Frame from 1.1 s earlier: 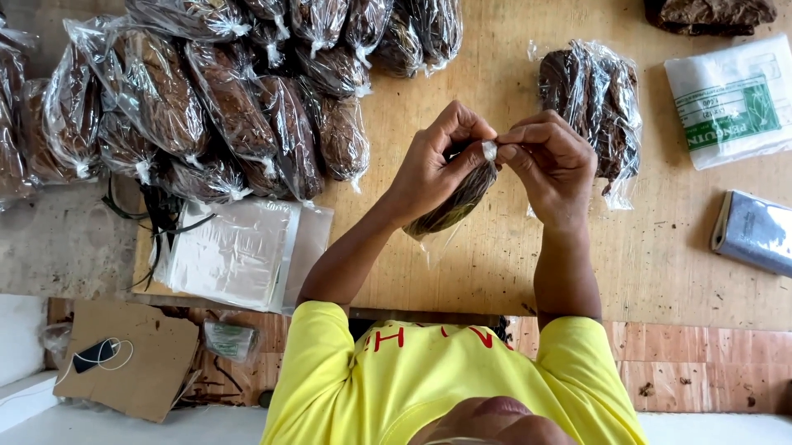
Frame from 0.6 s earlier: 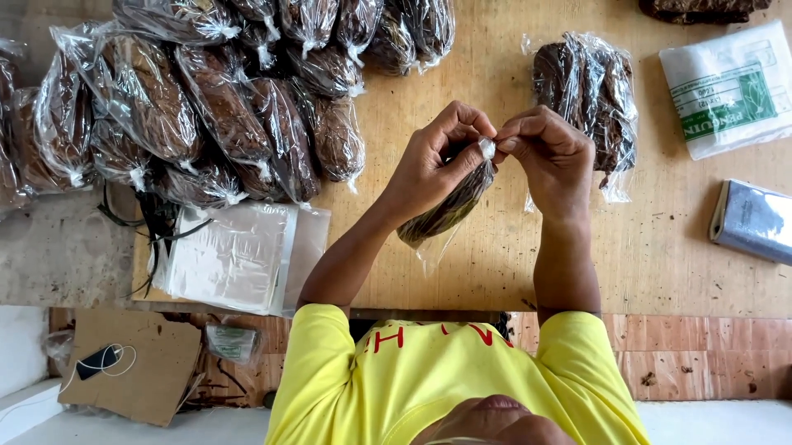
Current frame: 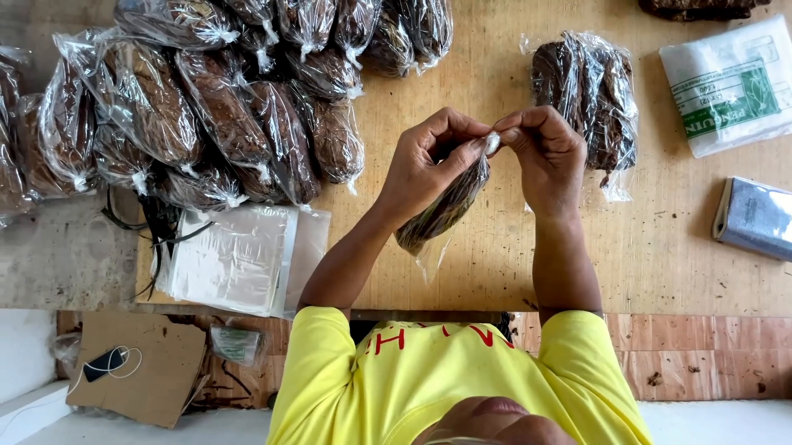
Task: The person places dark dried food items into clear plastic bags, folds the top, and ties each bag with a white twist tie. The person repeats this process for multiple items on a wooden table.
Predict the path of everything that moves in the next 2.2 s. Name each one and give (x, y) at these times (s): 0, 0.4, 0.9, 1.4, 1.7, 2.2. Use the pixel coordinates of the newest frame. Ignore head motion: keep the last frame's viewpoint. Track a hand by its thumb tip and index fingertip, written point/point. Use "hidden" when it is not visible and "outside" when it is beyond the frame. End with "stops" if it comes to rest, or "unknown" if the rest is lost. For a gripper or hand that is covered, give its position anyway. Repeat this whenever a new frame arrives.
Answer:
clear plastic bag of dark dried food: (443, 206) (441, 205) (442, 180) (445, 174) (452, 171) (454, 170)
left hand: (490, 143)/(488, 130) (493, 144)/(500, 124) (471, 115)/(473, 102) (460, 107)/(447, 92) (452, 104)/(444, 96) (461, 109)/(458, 107)
right hand: (498, 126)/(496, 129) (515, 119)/(512, 122) (454, 159)/(499, 72) (445, 167)/(476, 81) (448, 169)/(467, 88) (453, 133)/(470, 101)

